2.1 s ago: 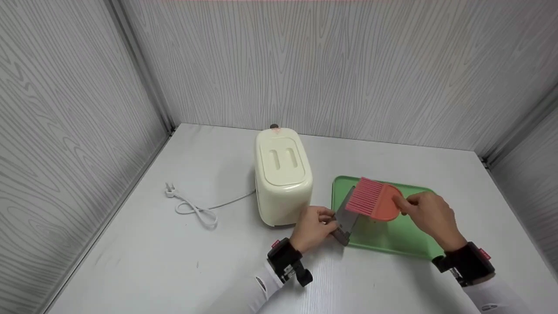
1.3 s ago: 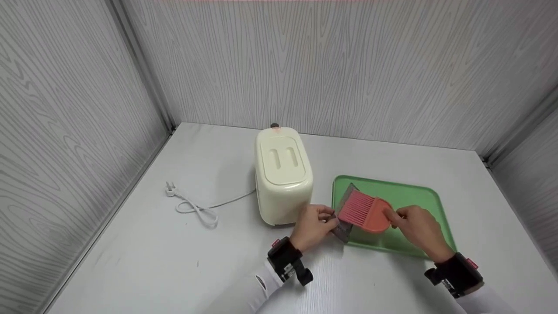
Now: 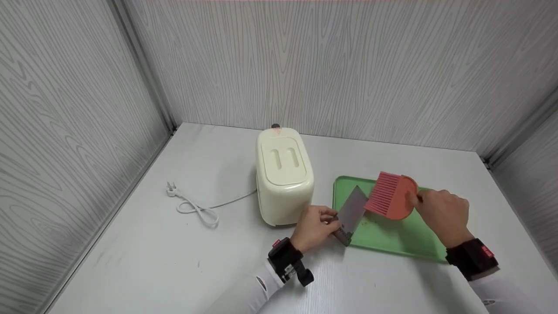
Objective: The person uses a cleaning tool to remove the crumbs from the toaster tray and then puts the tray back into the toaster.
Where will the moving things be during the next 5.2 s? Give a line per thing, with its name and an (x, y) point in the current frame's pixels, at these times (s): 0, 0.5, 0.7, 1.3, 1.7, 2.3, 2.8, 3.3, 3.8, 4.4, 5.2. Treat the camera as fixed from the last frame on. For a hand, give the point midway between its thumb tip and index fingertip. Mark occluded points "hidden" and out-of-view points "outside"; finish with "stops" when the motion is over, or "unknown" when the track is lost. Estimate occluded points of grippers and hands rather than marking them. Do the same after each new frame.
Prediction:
orange hand brush with pink bristles: (395, 196) (403, 188) (406, 185) (383, 185) (385, 191) (398, 192) (388, 202) (388, 198) (392, 194) (388, 194) (387, 190)
right hand: (415, 199) (423, 194) (425, 192) (399, 192) (403, 196) (419, 197) (409, 203) (406, 201) (411, 199) (408, 199) (404, 194)

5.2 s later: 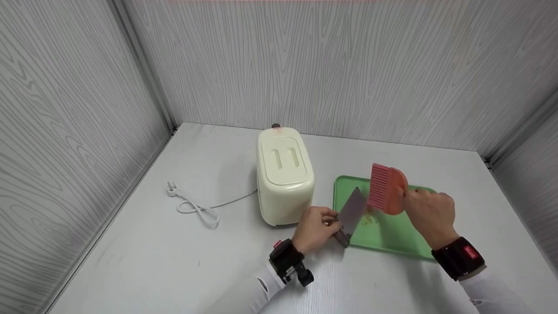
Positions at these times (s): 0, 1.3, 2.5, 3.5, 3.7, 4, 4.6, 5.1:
orange hand brush with pink bristles: (388, 189) (384, 189) (377, 203) (376, 218) (382, 216) (387, 203) (375, 198) (390, 190)
right hand: (405, 194) (401, 193) (392, 207) (392, 221) (402, 216) (407, 206) (393, 205) (409, 198)

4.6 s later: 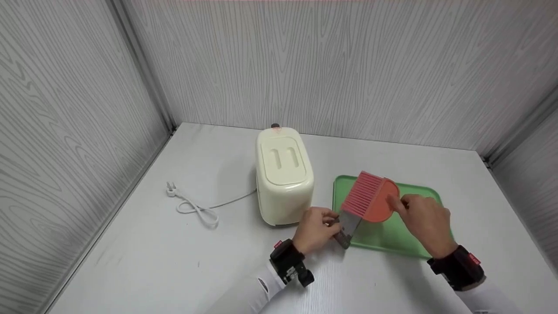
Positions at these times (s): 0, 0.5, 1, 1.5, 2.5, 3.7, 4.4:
orange hand brush with pink bristles: (375, 198) (390, 189) (400, 193) (378, 216) (382, 212) (383, 202) (371, 211)
right hand: (392, 205) (408, 198) (415, 200) (395, 216) (401, 210) (409, 199) (394, 207)

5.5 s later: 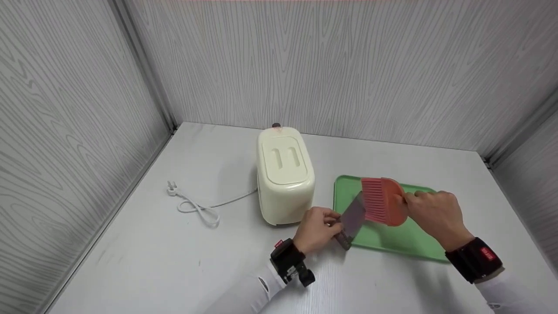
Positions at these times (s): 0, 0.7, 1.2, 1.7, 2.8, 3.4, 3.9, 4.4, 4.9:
orange hand brush with pink bristles: (385, 201) (393, 192) (390, 184) (382, 189) (386, 195) (389, 192) (400, 189) (407, 190) (403, 200)
right hand: (406, 202) (412, 197) (409, 190) (400, 191) (406, 199) (407, 198) (422, 197) (431, 198) (420, 211)

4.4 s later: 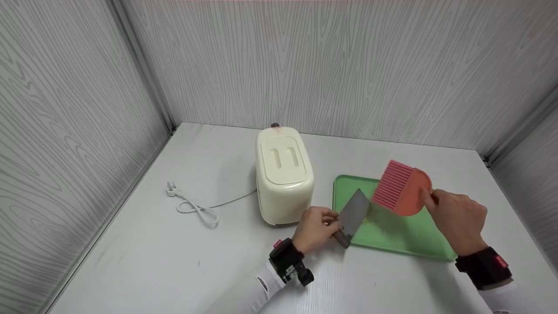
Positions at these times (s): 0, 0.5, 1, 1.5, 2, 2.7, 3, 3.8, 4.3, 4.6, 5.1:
orange hand brush with pink bristles: (406, 189) (402, 199) (415, 206) (452, 205) (476, 212) (479, 221) (479, 223) (479, 226) stops
gray metal toaster crumb tray: (352, 215) (351, 214) (348, 215) (339, 217) (336, 219) stops
left hand: (337, 217) (334, 216) (328, 218) (320, 220) (317, 223) stops
right hand: (430, 197) (419, 210) (432, 217) (468, 219) (495, 228) (498, 233) (498, 234) (498, 240) (497, 241) (495, 239) (451, 224)

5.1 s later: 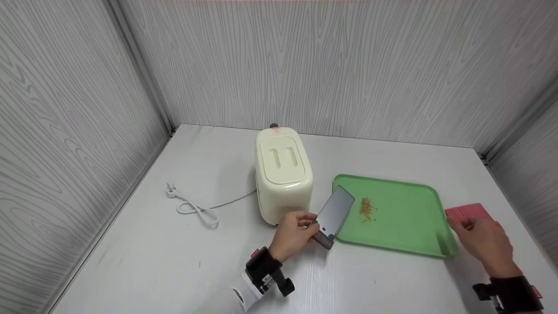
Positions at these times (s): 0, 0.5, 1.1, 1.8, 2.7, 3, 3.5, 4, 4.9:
gray metal toaster crumb tray: (334, 215) (335, 214) (334, 213) (335, 212) (336, 212) (335, 214) (333, 212) (333, 213) (336, 230)
left hand: (315, 218) (315, 218) (315, 218) (317, 218) (320, 227) (322, 233) (320, 233) (323, 236) (305, 220)
right hand: (449, 221) (399, 219) (357, 223) (328, 230) (335, 234) (337, 235) (336, 231) (333, 236) (334, 251)

